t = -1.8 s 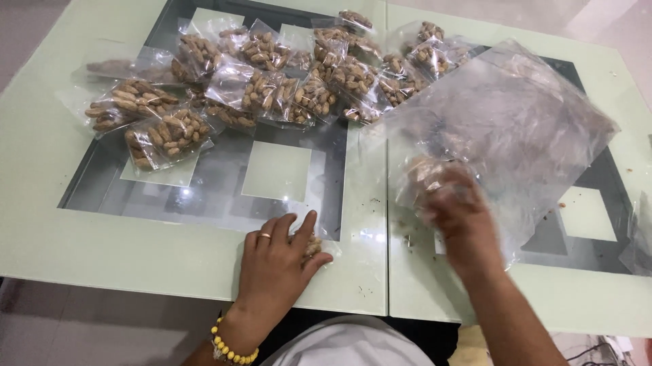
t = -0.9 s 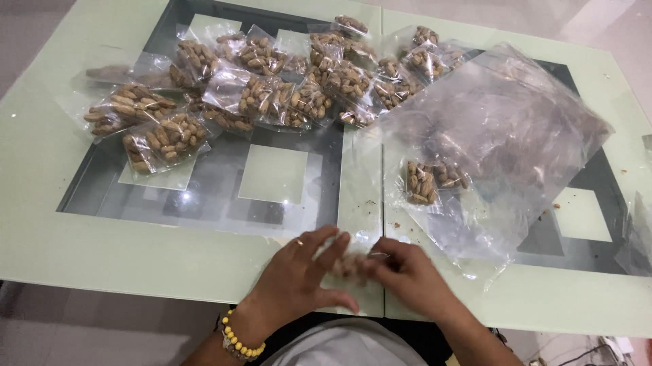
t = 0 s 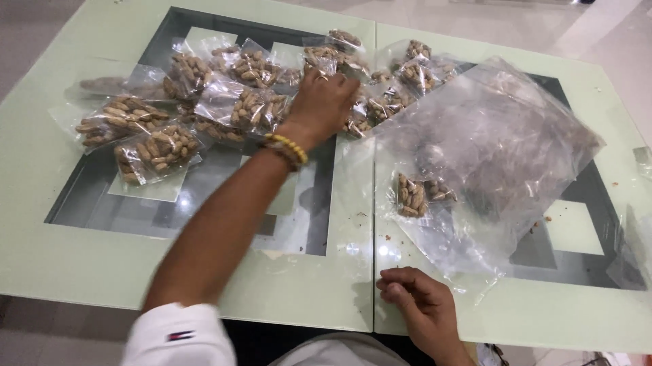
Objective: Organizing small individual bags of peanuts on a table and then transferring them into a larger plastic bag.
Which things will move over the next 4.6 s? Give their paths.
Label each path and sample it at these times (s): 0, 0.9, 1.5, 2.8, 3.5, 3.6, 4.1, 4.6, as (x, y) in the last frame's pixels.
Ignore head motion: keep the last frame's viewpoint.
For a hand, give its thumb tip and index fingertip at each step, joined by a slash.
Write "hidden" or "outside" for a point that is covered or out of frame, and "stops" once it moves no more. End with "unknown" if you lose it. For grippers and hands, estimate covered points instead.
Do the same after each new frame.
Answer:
small bag of peanuts: (344, 89) (352, 286) hidden hidden hidden hidden hidden hidden
small bag of peanuts: (224, 103) (224, 103) (245, 108) (353, 263) hidden hidden hidden hidden
small bag of peanuts: (168, 148) (168, 148) (168, 148) (168, 148) (186, 166) (203, 175) (331, 279) hidden
left hand: (354, 97)/(359, 90) (333, 231)/(344, 223) (246, 109)/(241, 109) (359, 268)/(336, 258) (211, 182)/(180, 161) (218, 191)/(210, 154) (322, 303)/(383, 227) (153, 127)/(119, 129)
right hand: (393, 286)/(383, 277) (392, 278)/(391, 292) (391, 277)/(376, 269) (367, 280)/(368, 263) (389, 291)/(373, 279) (378, 294)/(366, 282) (351, 287)/(349, 291) (406, 252)/(394, 240)

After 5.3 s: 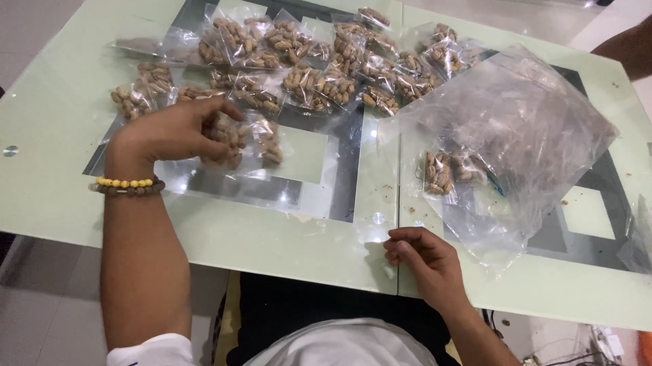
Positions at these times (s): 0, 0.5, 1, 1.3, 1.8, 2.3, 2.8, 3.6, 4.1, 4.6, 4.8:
small bag of peanuts: (224, 140) (354, 188) (430, 189) (485, 190) stops
small bag of peanuts: (266, 140) (347, 145) (347, 145) (349, 147) (373, 187) (378, 211) hidden hidden hidden hidden hidden
small bag of peanuts: (336, 89) (336, 89) (336, 89) (336, 89) (336, 89) (336, 89) (336, 89) (343, 206) hidden hidden hidden
small bag of peanuts: (304, 84) (304, 84) (304, 84) (304, 84) (304, 84) (304, 84) (304, 84) (304, 84) (304, 84) (319, 89) (336, 111)
left hand: (227, 156)/(238, 121) (348, 217)/(357, 178) (322, 137)/(311, 122) (360, 152)/(339, 124) (380, 197)/(382, 184) (363, 157)/(363, 208) (326, 107)/(315, 102) (332, 214)/(351, 196) (315, 133)/(311, 118) (339, 111)/(313, 72) (310, 125)/(337, 100)
right hand: (400, 245)/(390, 237) (364, 211)/(366, 185) (460, 221)/(442, 202) (395, 246)/(387, 231) (436, 198)/(407, 175) (391, 243)/(390, 233) (474, 243)/(458, 222) (406, 258)/(388, 227) (488, 211)/(463, 196) (416, 249)/(402, 241) (412, 252)/(400, 243)

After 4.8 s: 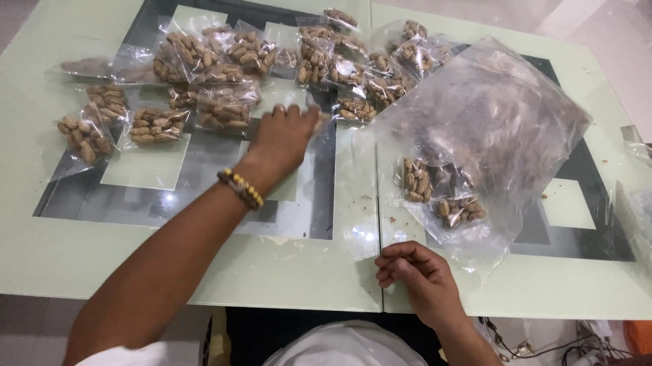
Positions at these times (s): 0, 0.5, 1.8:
small bag of peanuts: (308, 120) (314, 155) (454, 185)
left hand: (283, 136)/(309, 107) (311, 171)/(329, 143) (278, 130)/(274, 86)
right hand: (398, 261)/(385, 252) (395, 262)/(382, 254) (458, 197)/(436, 191)

